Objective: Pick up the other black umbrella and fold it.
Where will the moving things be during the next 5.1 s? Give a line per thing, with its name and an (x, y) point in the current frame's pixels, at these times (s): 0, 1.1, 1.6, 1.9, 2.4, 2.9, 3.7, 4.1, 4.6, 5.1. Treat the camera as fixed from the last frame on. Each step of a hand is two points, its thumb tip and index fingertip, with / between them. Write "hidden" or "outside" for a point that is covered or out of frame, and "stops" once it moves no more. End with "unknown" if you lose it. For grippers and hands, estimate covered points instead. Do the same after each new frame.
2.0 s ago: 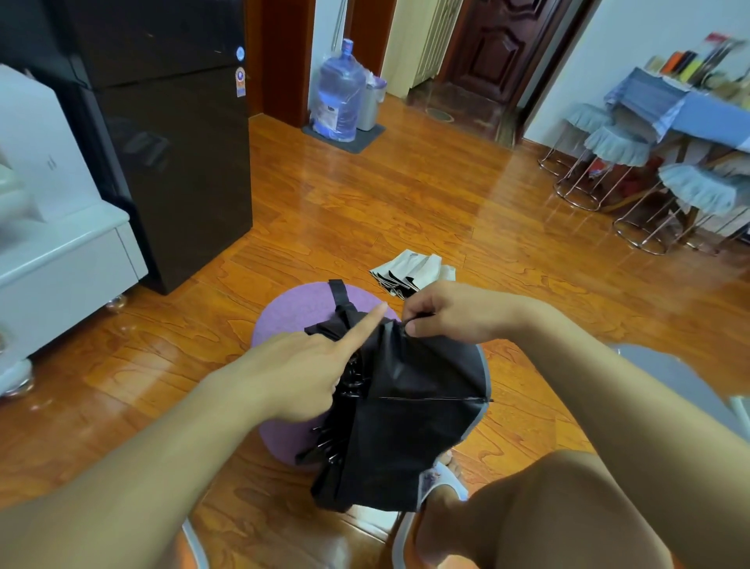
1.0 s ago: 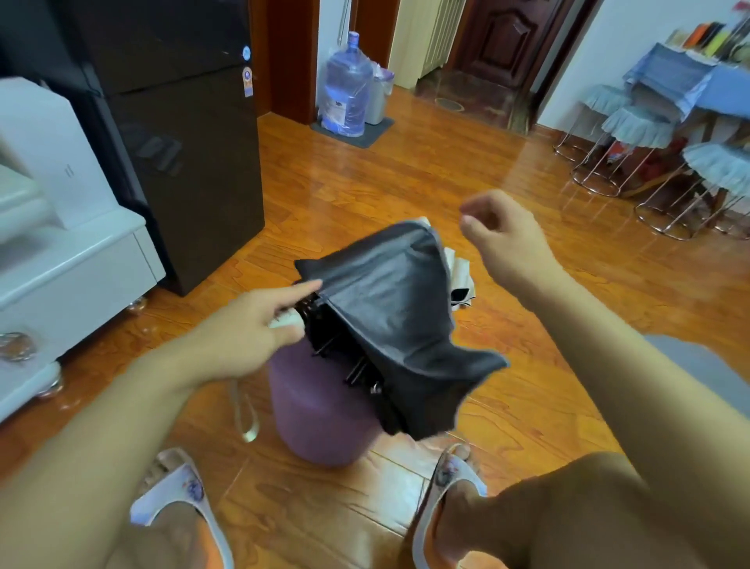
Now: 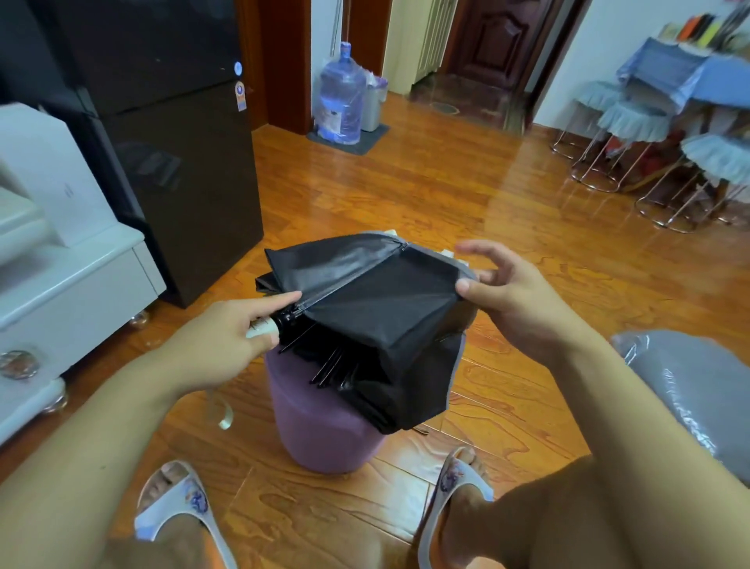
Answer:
black folding umbrella: (369, 317) (423, 386) (408, 385) (415, 383) (419, 376) (423, 378) (319, 249) (316, 241) (347, 267) (356, 293)
left hand: (276, 332)/(306, 290) (343, 382)/(403, 362) (336, 374)/(399, 353) (337, 372)/(401, 354) (347, 365)/(399, 344) (332, 377)/(379, 340) (242, 281)/(269, 234) (244, 287)/(248, 241) (272, 303)/(280, 261) (266, 315)/(283, 268)
right hand: (454, 286)/(451, 258) (456, 267)/(460, 265) (446, 348)/(424, 333) (450, 335)/(432, 328) (435, 322)/(438, 315) (391, 289)/(383, 291) (424, 213)/(421, 204) (409, 273)/(418, 258) (423, 259)/(437, 236) (431, 269)/(421, 241)

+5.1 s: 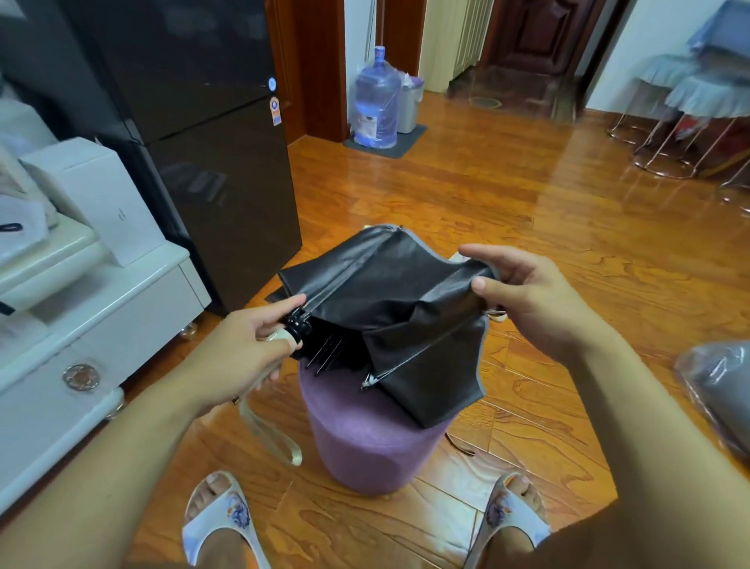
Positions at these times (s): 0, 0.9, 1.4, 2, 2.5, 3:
black folding umbrella: (387, 314) (377, 299) (400, 290) (390, 278) (413, 293) (384, 305)
left hand: (293, 339)/(310, 288) (339, 350)/(335, 300) (365, 345)/(361, 291) (395, 330)/(364, 270) (372, 325)/(379, 340) (337, 319)/(348, 342)
right hand: (471, 286)/(459, 256) (426, 306)/(484, 271) (437, 281)/(465, 274) (409, 303)/(420, 303) (386, 318)/(393, 318) (445, 277)/(453, 274)

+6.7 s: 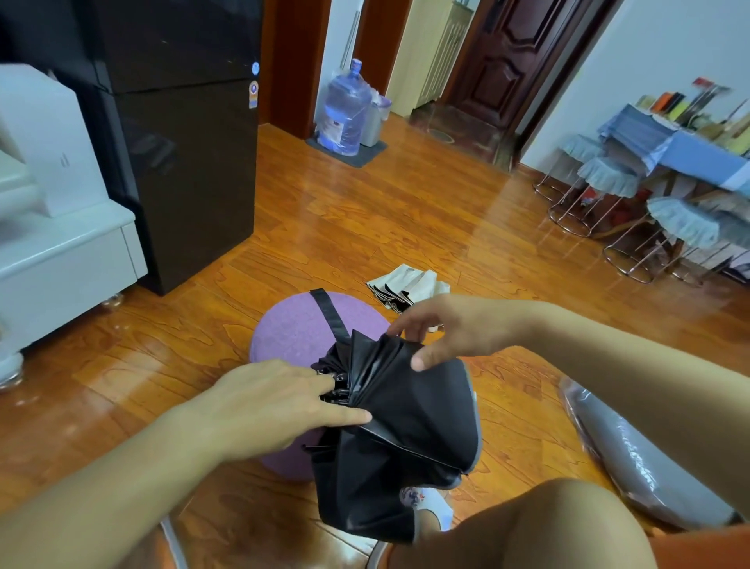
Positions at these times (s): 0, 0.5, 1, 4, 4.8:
black folding umbrella: (398, 422) (412, 430) (388, 409) hidden (406, 404)
right hand: (408, 362)/(387, 332) (389, 329)/(403, 336) (382, 309)/(384, 304) (384, 332)/(373, 304) (379, 310)/(386, 321)

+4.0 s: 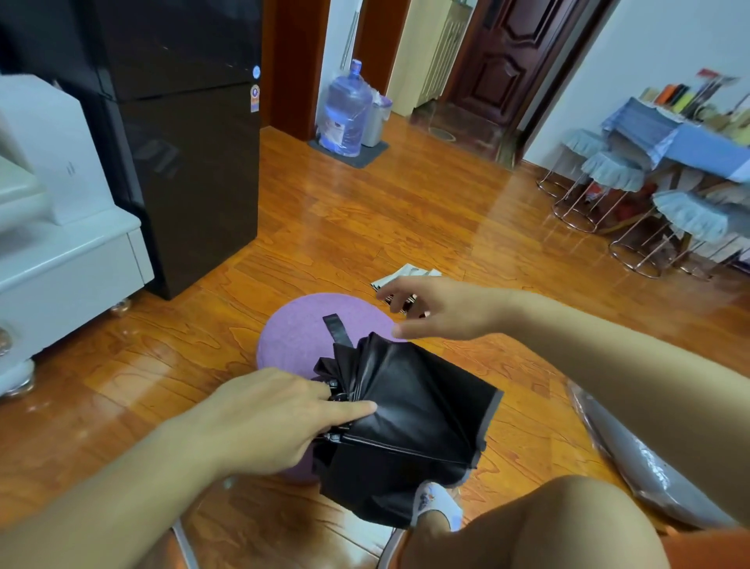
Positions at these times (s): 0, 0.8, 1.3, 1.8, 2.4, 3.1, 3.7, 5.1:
black folding umbrella: hidden (414, 405) (376, 345) (365, 342) (412, 384) (396, 376) (383, 383) (419, 404)
right hand: (391, 333)/(379, 305) (386, 311)/(392, 323) (451, 281)/(453, 264) (441, 359)/(436, 361) (434, 247)/(436, 261) (438, 286)/(446, 270) (367, 282)/(370, 270) (403, 302)/(405, 300)

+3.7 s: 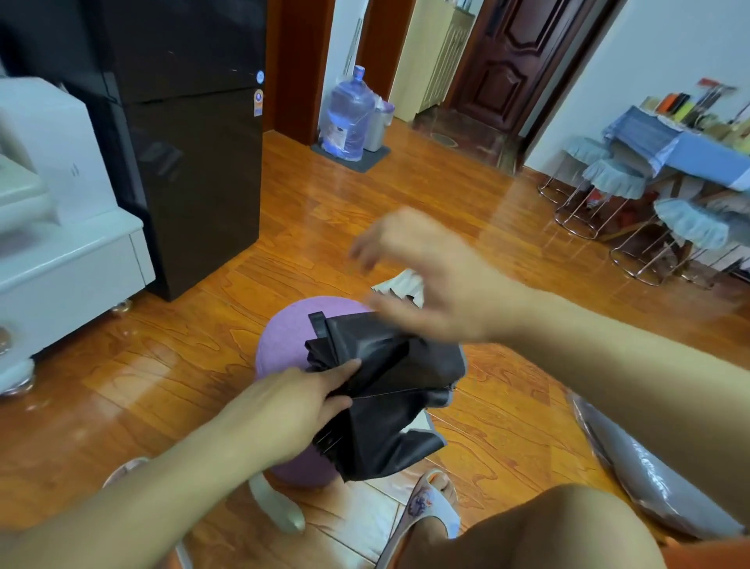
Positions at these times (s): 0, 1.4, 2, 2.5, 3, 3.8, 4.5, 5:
black folding umbrella: (381, 387) (417, 409) (439, 440) (418, 449) (415, 438) (390, 344) (380, 322) (391, 331)
left hand: (352, 391)/(366, 350) (364, 409)/(387, 374) (362, 445)/(373, 407) (345, 459)/(370, 412) (342, 457)/(363, 407) (331, 358)/(343, 317) (314, 329)/(318, 294) (332, 362)/(342, 320)
right hand: (366, 286)/(369, 274) (401, 306)/(404, 304) (416, 346)/(428, 360) (403, 362)/(384, 350) (412, 374)/(401, 367) (451, 257)/(450, 243) (442, 346)/(448, 350) (396, 219)/(408, 224)

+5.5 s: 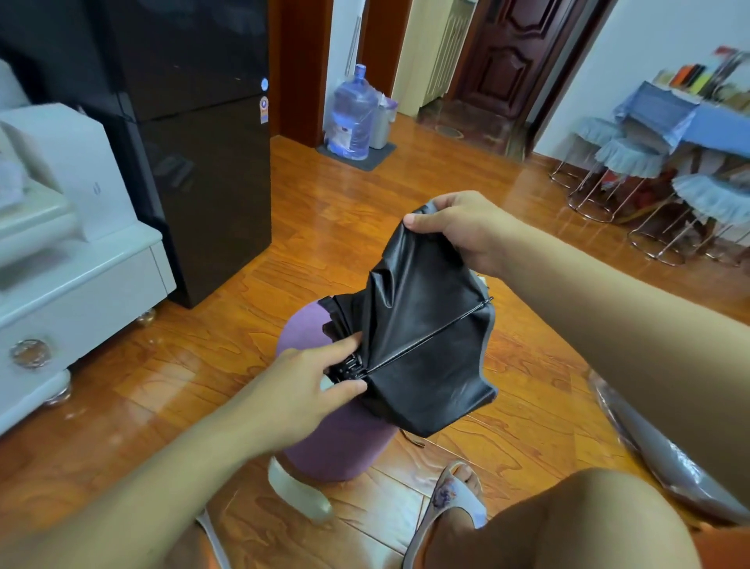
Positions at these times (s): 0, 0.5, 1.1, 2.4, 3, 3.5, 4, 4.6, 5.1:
black folding umbrella: (412, 334) (420, 368) (411, 382) (401, 365) (382, 346) (386, 308) (377, 302) (393, 308) (396, 340)
left hand: (367, 377)/(371, 322) (365, 395)/(377, 345) (375, 398)/(388, 346) (356, 378)/(364, 334) (346, 359)/(342, 317) (347, 342)/(340, 298) (346, 338)/(343, 293) (353, 344)/(355, 295) (378, 374)/(387, 320)
right hand: (400, 224)/(413, 227) (434, 270)/(438, 249) (412, 347)/(414, 349) (503, 292)/(502, 282) (423, 408)/(419, 433) (409, 368)/(404, 396) (408, 366)/(403, 365) (452, 329)/(422, 335) (425, 270)/(425, 273)

